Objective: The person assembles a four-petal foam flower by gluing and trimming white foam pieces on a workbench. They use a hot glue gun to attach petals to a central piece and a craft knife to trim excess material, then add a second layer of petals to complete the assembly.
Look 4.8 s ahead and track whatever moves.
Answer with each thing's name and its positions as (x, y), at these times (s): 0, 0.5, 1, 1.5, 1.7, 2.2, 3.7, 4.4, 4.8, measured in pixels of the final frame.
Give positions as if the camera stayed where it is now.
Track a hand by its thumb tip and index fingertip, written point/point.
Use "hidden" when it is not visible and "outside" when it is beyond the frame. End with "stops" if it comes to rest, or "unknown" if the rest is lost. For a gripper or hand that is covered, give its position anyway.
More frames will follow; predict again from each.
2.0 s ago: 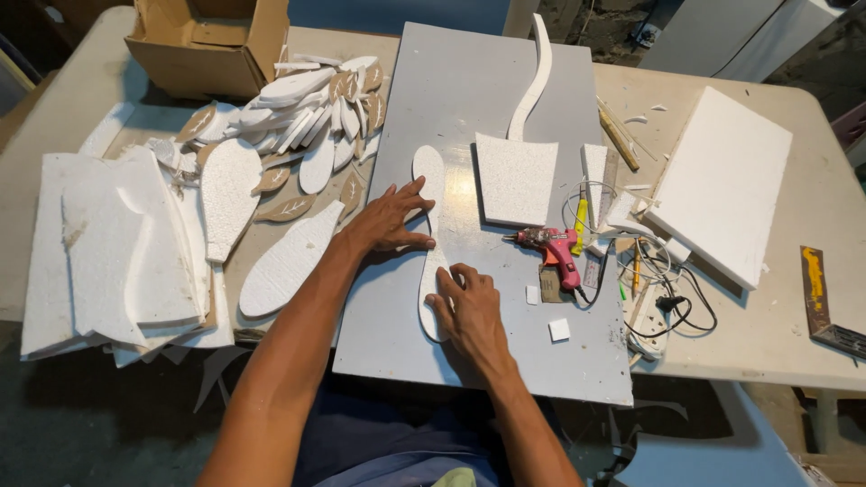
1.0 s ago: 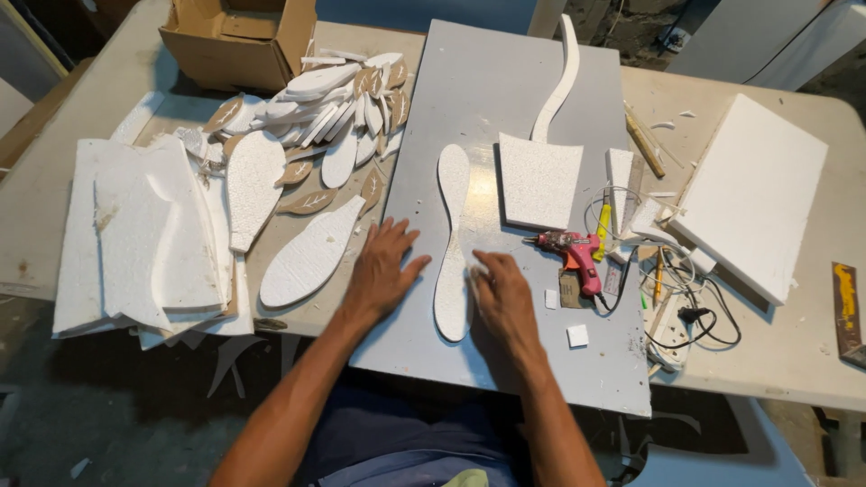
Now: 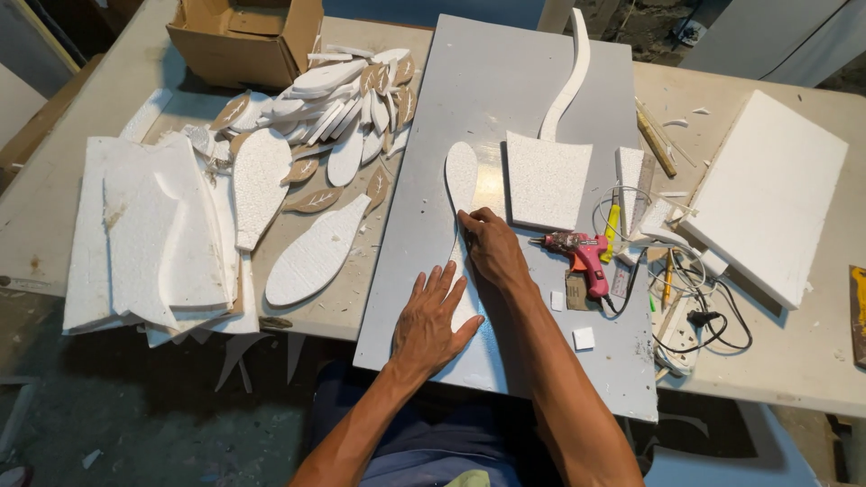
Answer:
pink hot glue gun: (585, 252) (585, 252) (585, 252) (600, 246) (649, 243) (691, 248) stops
foam pot cutout with curved stem: (547, 177) (547, 177) (547, 177) (547, 177) (547, 177) (547, 177) (538, 128) (448, 75) (490, 62)
small white foam scrap: (558, 300) (558, 300) (558, 300) (558, 300) (558, 300) (558, 300) (558, 300) (509, 266) (515, 276)
left hand: (482, 317)/(465, 282) (470, 305)/(448, 267) (408, 275)/(395, 252) (423, 277)/(416, 259) (422, 277)/(415, 260) (416, 273)/(413, 258) (400, 208)/(404, 218) (397, 77)/(391, 65) (383, 63)/(378, 66)
right hand: (479, 236)/(457, 215) (476, 233)/(471, 209) (495, 296)/(488, 282) (585, 273)/(600, 283) (636, 271)/(655, 282) (689, 254)/(690, 243) (558, 179)/(552, 193) (513, 246)/(512, 236) (518, 268)/(516, 259)

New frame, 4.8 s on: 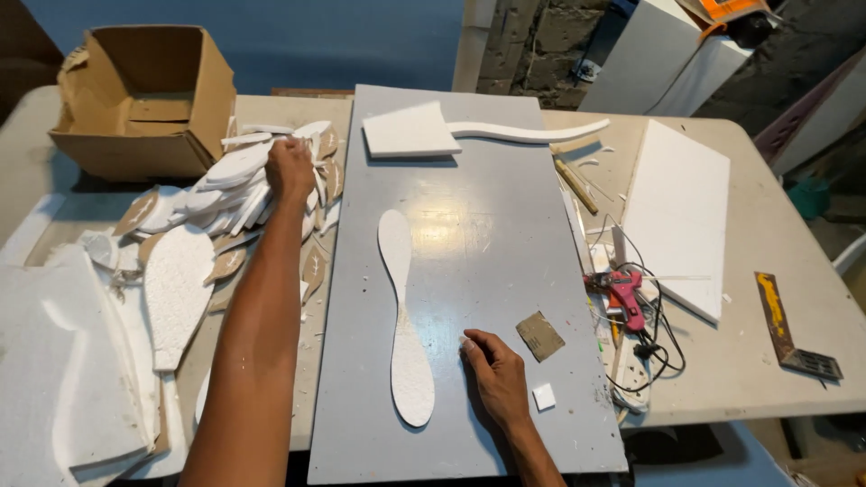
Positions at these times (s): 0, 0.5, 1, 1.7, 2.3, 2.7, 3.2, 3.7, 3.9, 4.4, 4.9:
small white foam scrap: (465, 342) (455, 357) (424, 243) hidden hidden (506, 343) stops
left hand: (301, 144)/(297, 147) (319, 252)/(335, 303) (341, 338)/(345, 379) (362, 300)/(361, 295) (345, 300)/(353, 301) (340, 300)/(349, 301) (344, 299)/(352, 300) (347, 299)/(354, 303) (345, 297)/(352, 300) stops
right hand: (466, 343)/(463, 331) (462, 344)/(460, 364) (432, 266)/(424, 231) (479, 378)/(475, 383) (446, 355)/(440, 333) (506, 261)/(521, 242) (532, 261)/(533, 231) (535, 263)/(522, 236) (526, 278)/(512, 264) (534, 265)/(524, 236) (506, 262)/(504, 247)

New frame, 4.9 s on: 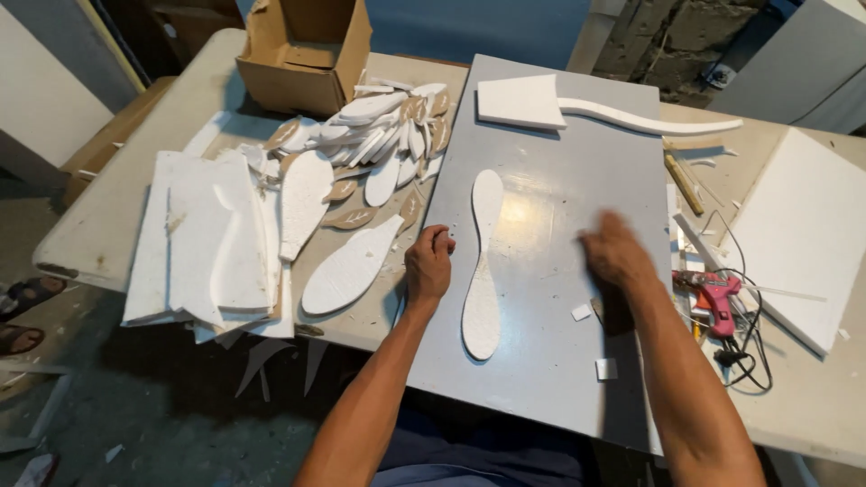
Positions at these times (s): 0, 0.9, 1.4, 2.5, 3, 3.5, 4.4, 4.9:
white foam petal: (383, 177) (385, 175) (428, 230) (452, 246) (453, 246) (452, 246) (442, 250) (436, 250)
two-lobed white foam piece: (484, 258) (484, 258) (484, 258) (524, 264) stops
left hand: (443, 234)/(449, 233) (383, 199)/(367, 184) (404, 260)/(401, 232) (492, 263)/(504, 254) (488, 264)/(505, 256) (487, 264)/(506, 256) (491, 263)/(500, 248) (485, 264)/(501, 260)
right hand: (597, 242)/(598, 228) (453, 305)/(492, 278) (500, 311)/(531, 290) (537, 269)/(539, 255) (531, 265)/(525, 251) (528, 265)/(525, 251) (655, 308)/(654, 310) (685, 331)/(685, 330)

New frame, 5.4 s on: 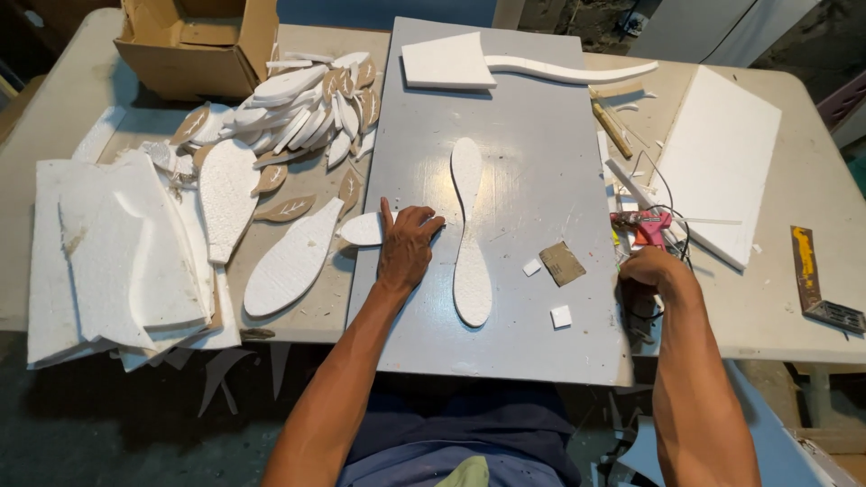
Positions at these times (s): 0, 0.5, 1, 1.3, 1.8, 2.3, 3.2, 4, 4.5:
white foam petal: (374, 229) (369, 231) (369, 229) (369, 231) (369, 229) (369, 229) (368, 230) (368, 229) (390, 217)
green craft knife: hidden (595, 259) (584, 222) (479, 224) (463, 219) (463, 222) (466, 225) (468, 248) (552, 233)
left hand: (425, 232)/(442, 226) (422, 234)/(436, 228) (421, 235)/(437, 227) (421, 234)/(437, 226) (419, 235)/(437, 227) (420, 234)/(438, 226) (419, 235)/(438, 227) (419, 235)/(437, 226) (445, 225)/(457, 223)
right hand: (618, 276)/(622, 275) (592, 295)/(586, 275) (559, 252)/(563, 250) (453, 270)/(461, 246) (445, 270)/(452, 246) (446, 270)/(451, 246) (447, 273)/(453, 246) (454, 292)/(456, 280) (511, 247)/(520, 242)

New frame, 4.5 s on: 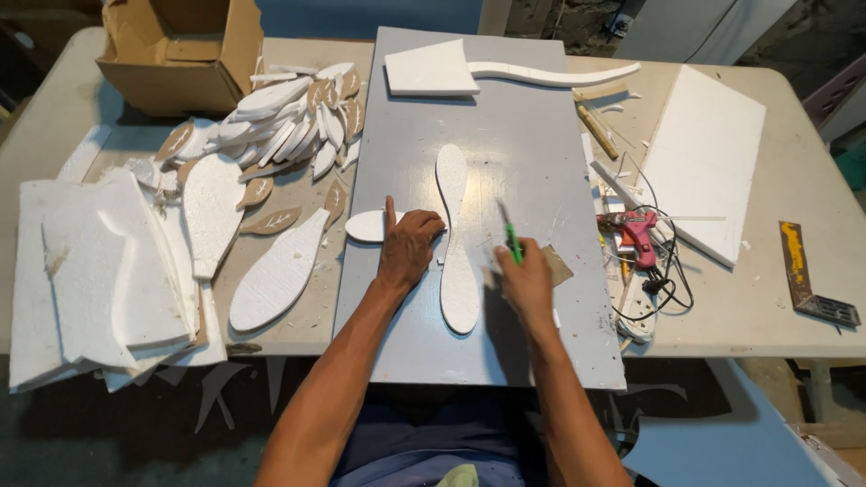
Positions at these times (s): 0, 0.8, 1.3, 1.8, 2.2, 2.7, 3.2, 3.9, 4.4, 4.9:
pink hot glue gun: (637, 226) (637, 226) (639, 221) (675, 221) (552, 239) (517, 233) (554, 228) (604, 232) stops
green craft knife: (511, 241) (472, 197) (496, 208) stops
right hand: (497, 252)/(506, 246) (465, 234)/(466, 218) (635, 241)/(656, 242) (646, 260)/(682, 239) (544, 252)/(544, 243) (511, 240)/(507, 247) (542, 230)/(541, 234) (469, 230)/(470, 220) (465, 229)/(463, 223) (461, 229)/(464, 225)

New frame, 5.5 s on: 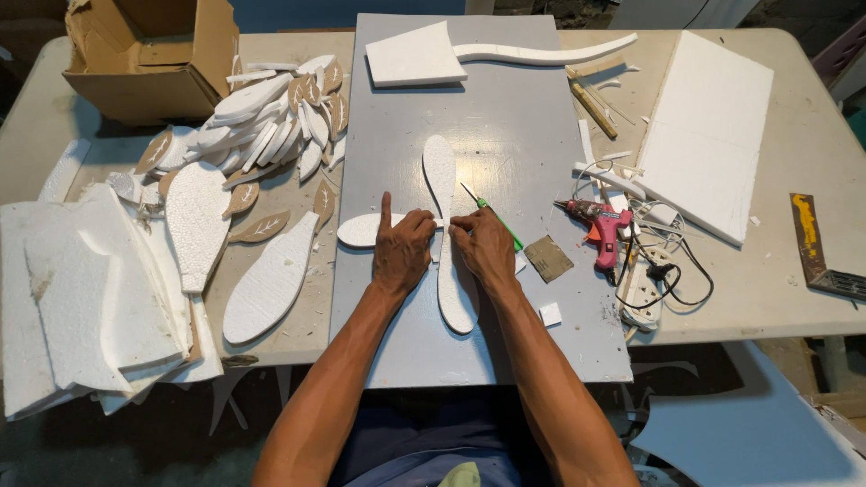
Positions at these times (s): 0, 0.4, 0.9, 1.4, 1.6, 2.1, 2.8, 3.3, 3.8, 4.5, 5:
small white foam scrap: (520, 262) (520, 262) (518, 266) (517, 269) (468, 247) (489, 255) (518, 267) (456, 222) (474, 211) (498, 229) (516, 243)
left hand: (430, 229)/(434, 234) (431, 230)/(435, 235) (428, 231)/(435, 232) (434, 233)/(436, 228) (431, 232)/(436, 229) (433, 228)/(439, 228) (457, 250)/(447, 243) (457, 258)/(446, 255) (460, 258)/(446, 257) (422, 287)/(438, 265) (409, 312)/(430, 301)
right hand: (453, 229)/(452, 221) (451, 229)/(452, 222) (474, 226)/(471, 215) (523, 271)/(514, 262) (463, 244)/(463, 234) (452, 235)/(452, 224) (531, 270)/(522, 248) (455, 215)/(449, 211) (477, 218)/(477, 208) (490, 265)/(482, 250) (456, 279)/(450, 254)

